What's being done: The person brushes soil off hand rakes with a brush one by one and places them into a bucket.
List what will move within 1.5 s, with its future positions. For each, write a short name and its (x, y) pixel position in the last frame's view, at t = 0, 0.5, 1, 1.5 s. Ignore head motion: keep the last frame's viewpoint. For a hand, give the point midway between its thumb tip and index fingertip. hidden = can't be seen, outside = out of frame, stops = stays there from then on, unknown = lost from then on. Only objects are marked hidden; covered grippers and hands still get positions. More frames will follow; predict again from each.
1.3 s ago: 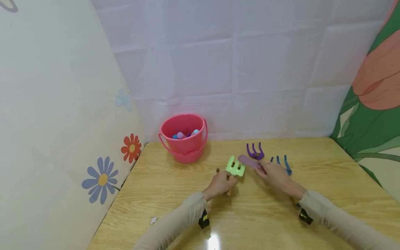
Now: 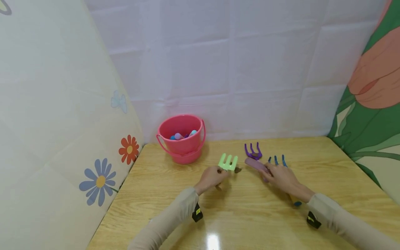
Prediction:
light green hand rake with wooden handle: (226, 169) (216, 160) (209, 145) (197, 130)
left hand: (228, 179) (217, 170) (207, 153) (194, 136)

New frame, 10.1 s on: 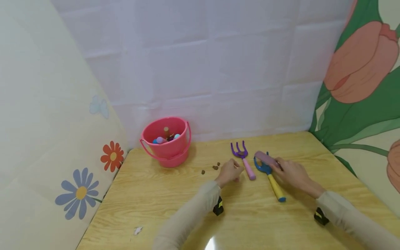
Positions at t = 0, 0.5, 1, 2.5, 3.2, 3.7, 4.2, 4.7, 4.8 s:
purple hand rake with pink handle: (244, 160) (244, 160) (244, 161) (235, 163) (229, 165) (224, 165) (220, 167) stops
mauve cleaning brush: (267, 159) (267, 159) (267, 159) (262, 159) (255, 158) (251, 158) (244, 159) (234, 160) (232, 160)
left hand: (244, 169) (252, 173) (254, 172) (244, 172) (238, 171) (231, 169) (227, 170) (225, 173) (225, 173)
right hand: (276, 165) (276, 164) (276, 165) (272, 167) (265, 166) (261, 166) (253, 164) (243, 165) (240, 165)

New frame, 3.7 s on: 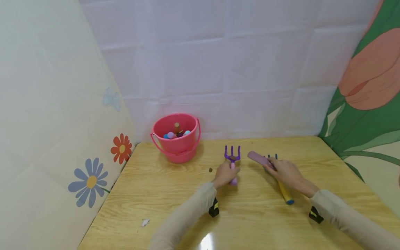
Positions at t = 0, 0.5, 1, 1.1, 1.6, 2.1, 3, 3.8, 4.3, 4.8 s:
purple hand rake with pink handle: (233, 165) (228, 166) (227, 168) (227, 168) (226, 169) (225, 169) (225, 169) (224, 169) (219, 168) (218, 167)
mauve cleaning brush: (260, 159) (253, 159) (243, 160) (241, 159) (237, 160) (236, 160) (238, 158) (236, 158) (241, 158) (243, 160)
left hand: (240, 169) (235, 169) (233, 172) (233, 172) (231, 176) (231, 176) (230, 176) (229, 174) (225, 174) (223, 172)
right hand: (270, 167) (262, 165) (252, 165) (250, 165) (246, 165) (245, 165) (246, 164) (245, 164) (249, 164) (251, 165)

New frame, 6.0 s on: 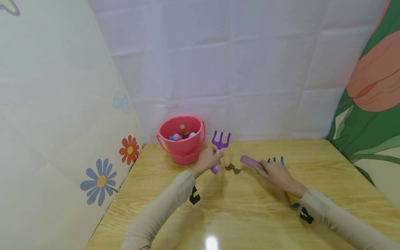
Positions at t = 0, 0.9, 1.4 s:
purple hand rake with pink handle: (218, 151) (209, 134) (202, 127)
left hand: (222, 155) (212, 136) (203, 127)

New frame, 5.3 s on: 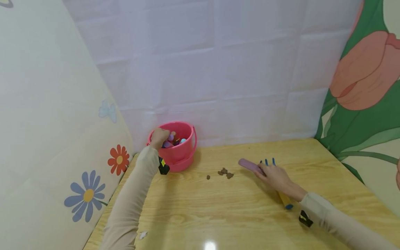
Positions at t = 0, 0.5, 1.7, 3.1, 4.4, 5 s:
mauve cleaning brush: (251, 166) (251, 167) (259, 166) (266, 164) (276, 161) (281, 162)
left hand: (169, 138) (165, 137) (166, 131) (177, 133) (188, 137) (198, 143)
right hand: (260, 173) (261, 173) (269, 173) (278, 173) (287, 170) (292, 172)

